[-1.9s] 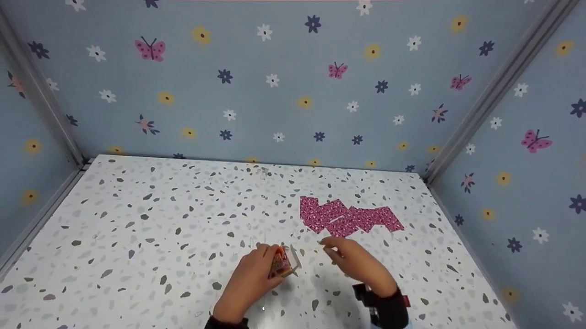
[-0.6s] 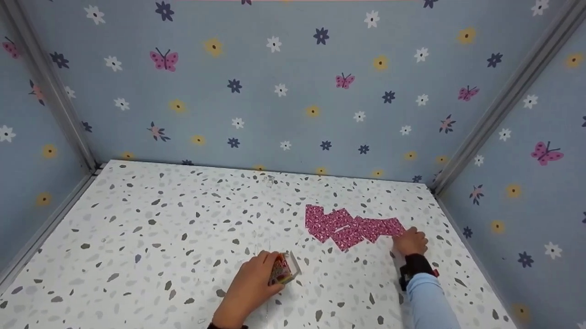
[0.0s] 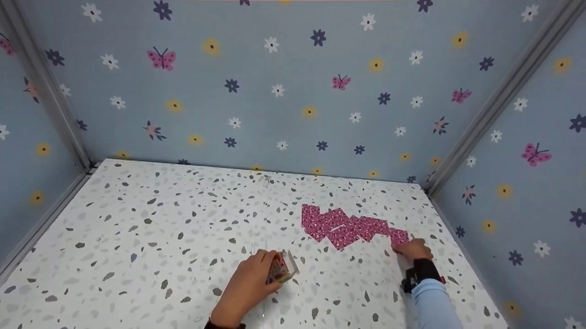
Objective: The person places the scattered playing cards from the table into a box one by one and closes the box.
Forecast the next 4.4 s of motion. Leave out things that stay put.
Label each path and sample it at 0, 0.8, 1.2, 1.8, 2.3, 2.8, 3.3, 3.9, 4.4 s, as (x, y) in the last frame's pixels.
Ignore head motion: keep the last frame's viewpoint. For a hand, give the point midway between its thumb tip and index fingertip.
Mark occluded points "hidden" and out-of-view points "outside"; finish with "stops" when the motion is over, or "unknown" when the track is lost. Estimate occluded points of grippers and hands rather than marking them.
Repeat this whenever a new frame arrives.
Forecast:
pink patterned playing card: (400, 240) (385, 258) (349, 250) (306, 253) (306, 256) (303, 257) (294, 262) (289, 260) hidden
right hand: (398, 240) (388, 258) (351, 243) (310, 237) (306, 239) (305, 239) (293, 248) (283, 252) (287, 254)

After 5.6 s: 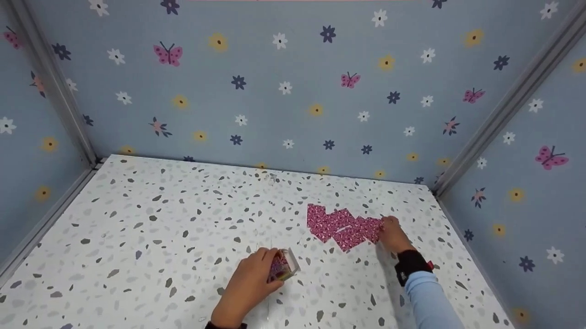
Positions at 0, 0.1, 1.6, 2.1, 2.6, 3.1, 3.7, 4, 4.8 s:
pink patterned playing card: (375, 226) (375, 226) (382, 228) (388, 235) (392, 248) (397, 251) (369, 238) (354, 237) (324, 252)
right hand: (374, 219) (375, 219) (380, 230) (383, 233) (388, 244) (393, 243) (362, 223) (348, 222) (319, 234)

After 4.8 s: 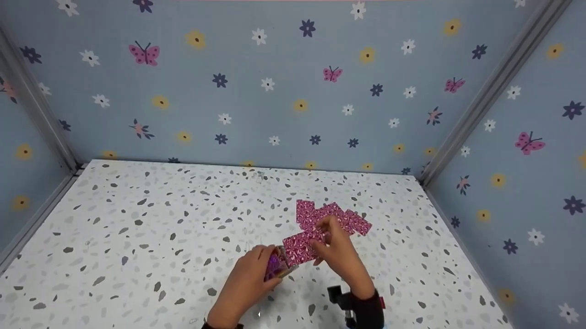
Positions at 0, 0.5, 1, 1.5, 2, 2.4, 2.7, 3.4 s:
pink patterned playing card: (301, 247) (296, 250) (297, 253) (294, 253) (288, 258) hidden hidden hidden
right hand: (306, 230) (302, 233) (299, 233) (297, 241) (286, 249) (287, 247) (294, 243) (348, 219)

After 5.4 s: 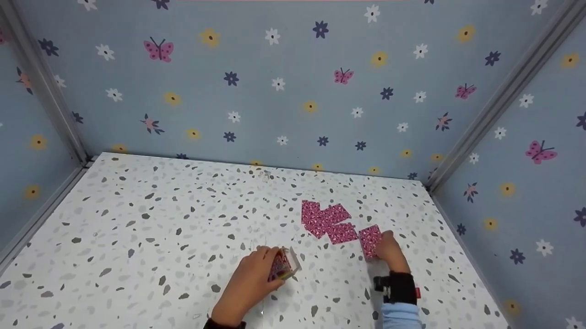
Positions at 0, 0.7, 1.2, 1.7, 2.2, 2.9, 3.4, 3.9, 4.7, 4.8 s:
pink patterned playing card: (371, 241) (341, 240) (310, 250) (304, 256) (299, 257) (291, 262) hidden hidden hidden hidden
right hand: (376, 236) (343, 227) (316, 238) (309, 239) (300, 241) (292, 251) (310, 240) (336, 230) (340, 235) (341, 238)

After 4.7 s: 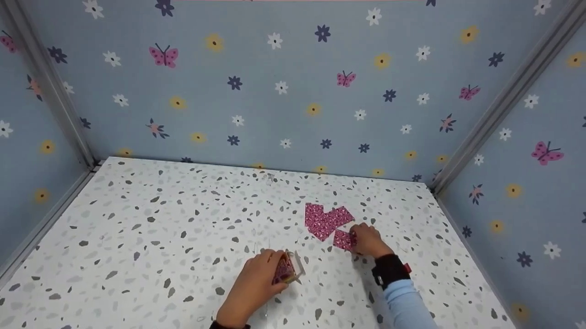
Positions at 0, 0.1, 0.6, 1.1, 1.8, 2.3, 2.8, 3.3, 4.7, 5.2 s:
pink patterned playing card: (347, 241) (348, 244) (349, 255) (342, 255) (332, 254) (315, 246) (302, 246) (297, 249) hidden hidden
right hand: (344, 238) (345, 241) (344, 248) (339, 247) (325, 238) (316, 225) (309, 231) (300, 232) (291, 243) (320, 234)

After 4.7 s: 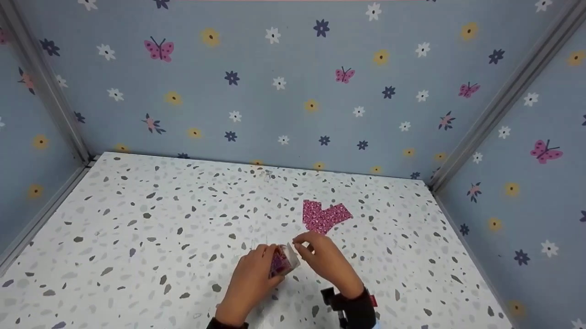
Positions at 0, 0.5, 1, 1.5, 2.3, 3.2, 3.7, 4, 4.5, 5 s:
pink patterned playing cards: (315, 219) (315, 219) (315, 219) (308, 218) (308, 221) (309, 222) (313, 223) (313, 225) (305, 240) (297, 248)
right hand: (288, 241) (317, 231) (318, 212) (305, 204) (304, 209) (308, 211) (317, 207) (320, 209) (317, 222) (304, 227)

